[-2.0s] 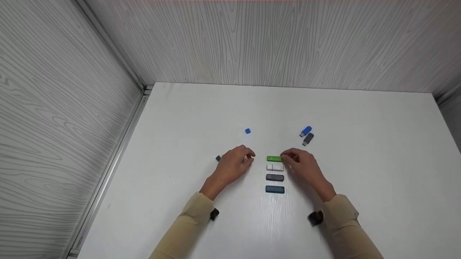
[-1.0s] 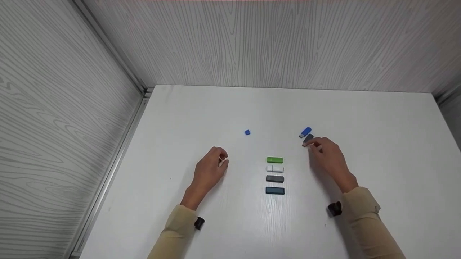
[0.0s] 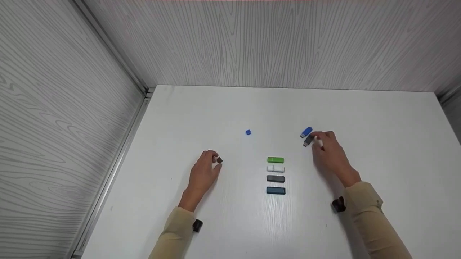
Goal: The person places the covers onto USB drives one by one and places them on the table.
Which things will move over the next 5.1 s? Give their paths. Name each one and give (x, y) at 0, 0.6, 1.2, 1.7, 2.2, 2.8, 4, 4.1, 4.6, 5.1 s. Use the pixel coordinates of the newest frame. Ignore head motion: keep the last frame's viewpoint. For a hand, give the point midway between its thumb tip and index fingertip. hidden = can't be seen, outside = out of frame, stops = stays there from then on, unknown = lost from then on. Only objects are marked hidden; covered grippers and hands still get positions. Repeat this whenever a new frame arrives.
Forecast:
dark gray USB cap: (220, 160) (220, 161) (224, 159) (229, 160) (232, 163) (230, 166) (234, 163) (234, 163) (237, 160) (240, 159)
left hand: (217, 157) (218, 158) (221, 158) (226, 158) (228, 161) (227, 162) (231, 160) (232, 161) (235, 158) (237, 157)

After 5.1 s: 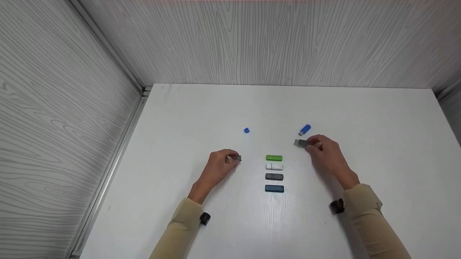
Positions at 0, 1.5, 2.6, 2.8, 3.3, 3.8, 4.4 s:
dark gray USB cap: (238, 158) (252, 161) (261, 162) (264, 162) (266, 161) (269, 152) (270, 148)
dark gray USB drive: (302, 143) (279, 156) (271, 163) (273, 163) (273, 161) (276, 153) (276, 149)
left hand: (236, 155) (249, 158) (259, 160) (262, 159) (263, 159) (266, 149) (265, 144)
right hand: (305, 140) (281, 154) (273, 161) (274, 160) (275, 159) (277, 151) (277, 145)

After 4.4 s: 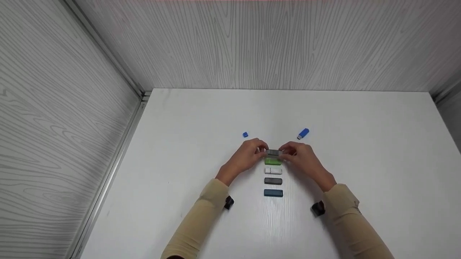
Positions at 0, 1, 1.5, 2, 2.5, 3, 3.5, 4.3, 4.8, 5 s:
left hand: (264, 148) (262, 147) (253, 145) (245, 142) (242, 136) (241, 130) stops
right hand: (276, 149) (275, 149) (287, 145) (294, 144) (304, 140) (305, 133) (304, 129) (303, 133) stops

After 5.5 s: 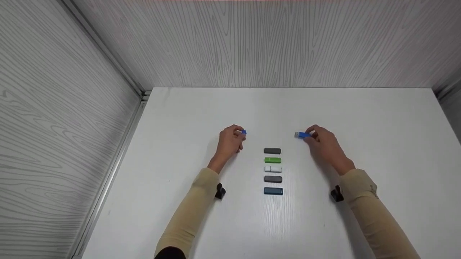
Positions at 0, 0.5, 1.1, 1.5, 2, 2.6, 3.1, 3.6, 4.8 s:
blue USB cap: (243, 132) (250, 136) (259, 139) (265, 140) (271, 141) (272, 141) (274, 143) (273, 142) (268, 141)
bright blue USB drive: (303, 135) (297, 138) (289, 139) (285, 140) (283, 140) (283, 142) (281, 143) (279, 142) (275, 141)
left hand: (242, 130) (248, 133) (257, 136) (264, 137) (268, 138) (269, 139) (271, 139) (271, 139) (264, 137)
right hand: (303, 132) (298, 135) (291, 136) (286, 137) (284, 137) (282, 140) (280, 140) (279, 140) (276, 137)

